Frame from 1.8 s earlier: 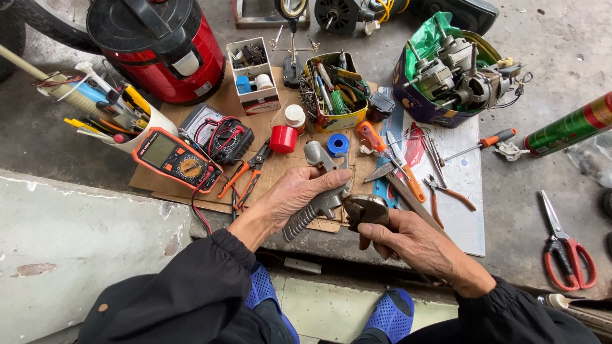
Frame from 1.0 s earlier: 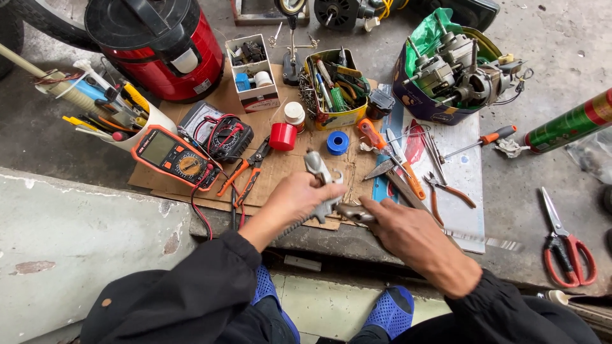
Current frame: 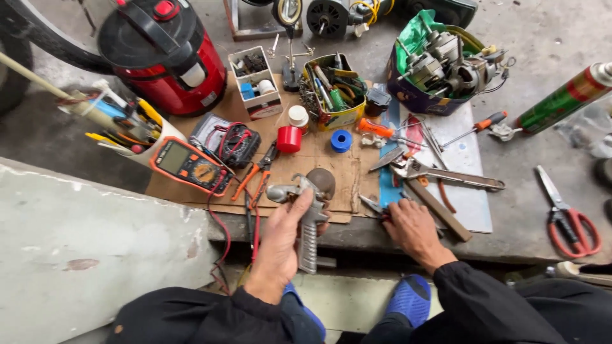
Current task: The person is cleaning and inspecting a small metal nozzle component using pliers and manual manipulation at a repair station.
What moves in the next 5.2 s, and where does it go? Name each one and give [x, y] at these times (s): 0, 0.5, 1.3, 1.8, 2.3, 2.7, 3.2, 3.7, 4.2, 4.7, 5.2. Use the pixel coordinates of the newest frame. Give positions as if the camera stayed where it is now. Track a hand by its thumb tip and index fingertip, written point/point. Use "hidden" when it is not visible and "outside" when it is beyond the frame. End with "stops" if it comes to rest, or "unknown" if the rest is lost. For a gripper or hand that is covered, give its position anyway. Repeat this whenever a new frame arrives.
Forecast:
grey metal spray gun body: [308, 212] [299, 223] [311, 227] [314, 231] [319, 230] [314, 231] [327, 258] [338, 265] [337, 255] [349, 228] [314, 229]
red and black handled pliers: [384, 214] [383, 235] [355, 249] [359, 247] [368, 242] [388, 258] [390, 276] [394, 278] [395, 275] [391, 271] [365, 264]
left hand: [309, 190]/[310, 201] [308, 213]/[311, 207] [317, 226]/[318, 216] [305, 219]/[315, 214] [318, 222]/[325, 218] [318, 227]/[324, 222] [345, 274]/[350, 252] [349, 277]/[362, 266] [344, 264]/[358, 254] [267, 233]/[295, 223] [335, 248]/[334, 246]
right hand: [385, 226]/[392, 210] [372, 241]/[360, 252] [355, 262]/[352, 248] [353, 254]/[362, 260] [364, 248]/[378, 244] [383, 269]/[393, 293] [383, 292]/[396, 313] [395, 300]/[403, 305] [389, 291]/[405, 312] [378, 280]/[379, 297] [361, 283]/[361, 265]

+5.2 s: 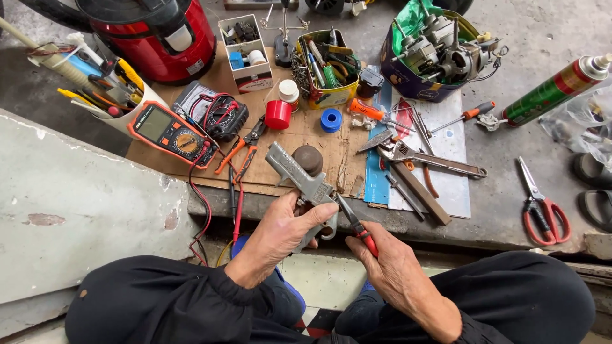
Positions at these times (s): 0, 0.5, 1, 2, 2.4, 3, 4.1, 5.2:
grey metal spray gun body: [310, 189] [306, 185] [315, 209] [316, 209] [303, 205] [309, 199] [310, 217] [292, 216]
red and black handled pliers: [358, 227] [360, 228] [363, 232] [361, 230] [362, 217] [378, 171] stops
thin metal needle valve with knob: hidden hidden hidden hidden hidden hidden [328, 212] [354, 204]
left hand: [330, 207]/[329, 208] [325, 209]/[320, 201] [313, 193]/[330, 210] [313, 197]/[329, 209] [297, 190]/[311, 193] [324, 209]/[318, 194] [324, 227]/[327, 219] [300, 220]/[304, 225]
right hand: [353, 247]/[353, 231] [356, 244]/[361, 228] [354, 244]/[354, 229] [352, 242]/[349, 226] [356, 226]/[351, 204] [334, 197]/[337, 196] [336, 218]/[327, 212] [380, 201]/[375, 193]

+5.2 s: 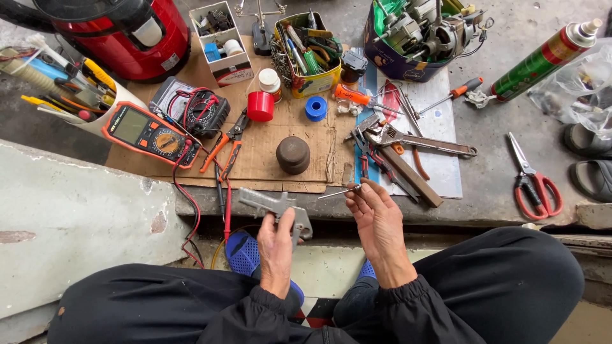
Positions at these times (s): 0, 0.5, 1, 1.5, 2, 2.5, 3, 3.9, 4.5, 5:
grey metal spray gun body: [279, 209] [270, 176] [261, 178] stops
thin metal needle valve with knob: [342, 192] [343, 190] [294, 209] [283, 212] [285, 213] [286, 214] [283, 214] [292, 205] [292, 199] [292, 198]
left hand: [289, 213]/[294, 218] [281, 186]/[259, 176] [286, 209]/[290, 198] [287, 215]/[291, 202] [297, 222]/[298, 204] [299, 230]/[296, 201] [294, 224]/[298, 215] [303, 228]/[307, 216] [304, 228]/[300, 217] [299, 224]/[305, 224]
right hand: [368, 188]/[363, 180] [367, 190]/[365, 183] [327, 213]/[318, 211] [321, 216]/[311, 218] [320, 217]/[309, 219] [320, 222]/[312, 213] [316, 224]/[311, 211] [316, 227]/[309, 208] [318, 225]/[308, 213] [316, 226]/[310, 214]

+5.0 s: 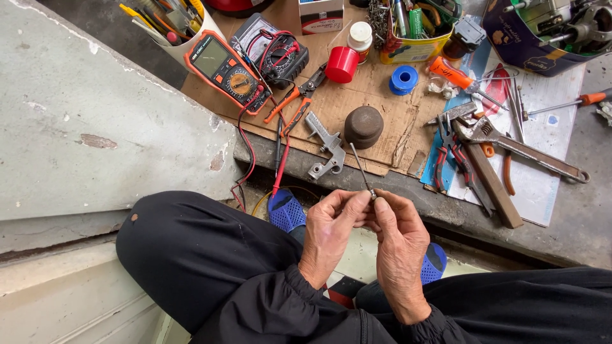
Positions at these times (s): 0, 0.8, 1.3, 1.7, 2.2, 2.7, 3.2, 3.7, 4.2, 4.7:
thin metal needle valve with knob: [362, 172] [351, 184] [345, 189] [346, 186] [350, 186] [353, 184] [356, 186] [354, 185] stops
left hand: [365, 200]/[370, 202] [356, 194]/[361, 194] [355, 196]/[360, 196] [360, 199]/[367, 193] [367, 206]/[375, 197] [370, 207]/[379, 198] [373, 210]/[385, 202] [370, 209]/[381, 200] [369, 208]/[378, 198] [367, 205]/[374, 198]
right hand: [381, 207]/[377, 194] [382, 205]/[373, 195] [373, 208]/[372, 193] [375, 207]/[373, 195] [386, 201]/[370, 208] [384, 203]/[363, 201] [396, 195]/[376, 234] [389, 200]/[359, 197] [394, 201]/[359, 205] [382, 207]/[365, 209]

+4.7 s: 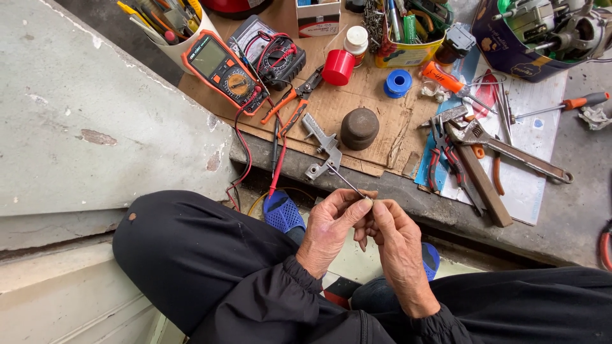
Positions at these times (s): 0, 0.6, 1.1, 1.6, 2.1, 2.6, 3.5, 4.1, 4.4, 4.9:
grey metal spray gun body: [325, 145] [325, 145] [325, 145] [325, 145] [325, 145] [326, 139] [353, 156] [349, 157] [355, 160] [358, 163]
thin metal needle valve with knob: [349, 183] [352, 184] [353, 187] [351, 188] [402, 135] [408, 119] stops
left hand: [365, 206]/[372, 198] [360, 200]/[369, 195] [341, 187]/[341, 170] [336, 183]/[332, 163] [291, 130]/[301, 137] [324, 168]/[313, 157] [277, 150]/[312, 136] [289, 152]/[293, 137] [294, 154]/[297, 148] [312, 163]/[316, 147]
right hand: [380, 207]/[363, 210] [378, 209]/[368, 204] [372, 213]/[368, 201] [364, 214]/[368, 201] [410, 155]/[410, 159] [393, 154]/[394, 150] [362, 184]/[350, 185] [352, 190]/[341, 186] [356, 193]/[348, 184] [361, 187]/[350, 190]

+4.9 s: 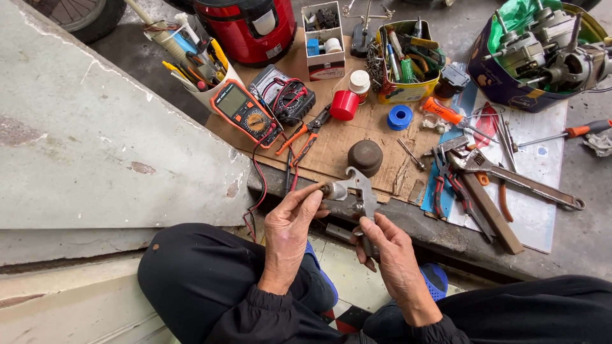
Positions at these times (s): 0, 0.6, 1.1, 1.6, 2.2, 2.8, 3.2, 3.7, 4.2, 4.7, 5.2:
grey metal spray gun body: [361, 199] [347, 221] [346, 226] [344, 226] [350, 218] [354, 215] [366, 214] [394, 216] [356, 216] [345, 223] [344, 229]
red and black handled pliers: [446, 178] [446, 178] [446, 178] [446, 178] [446, 178] [446, 178] [446, 178] [446, 178] [450, 178] [476, 181] [410, 236]
left hand: [319, 200]/[322, 185] [334, 209]/[338, 197] [344, 214]/[346, 205] [343, 213]/[351, 202] [328, 215]/[351, 237] [350, 218]/[364, 218] [361, 227]/[367, 215] [380, 232]/[381, 218] [351, 216]/[356, 208] [343, 212]/[357, 208] [336, 207]/[352, 208]
right hand: [367, 222]/[357, 224] [358, 226]/[339, 231] [353, 232]/[346, 256] [354, 232]/[345, 259] [366, 230]/[342, 245] [367, 230]/[342, 244] [416, 213]/[404, 202] [421, 212]/[413, 203] [441, 187]/[465, 186] [485, 181]/[468, 173] [399, 247]/[410, 265]

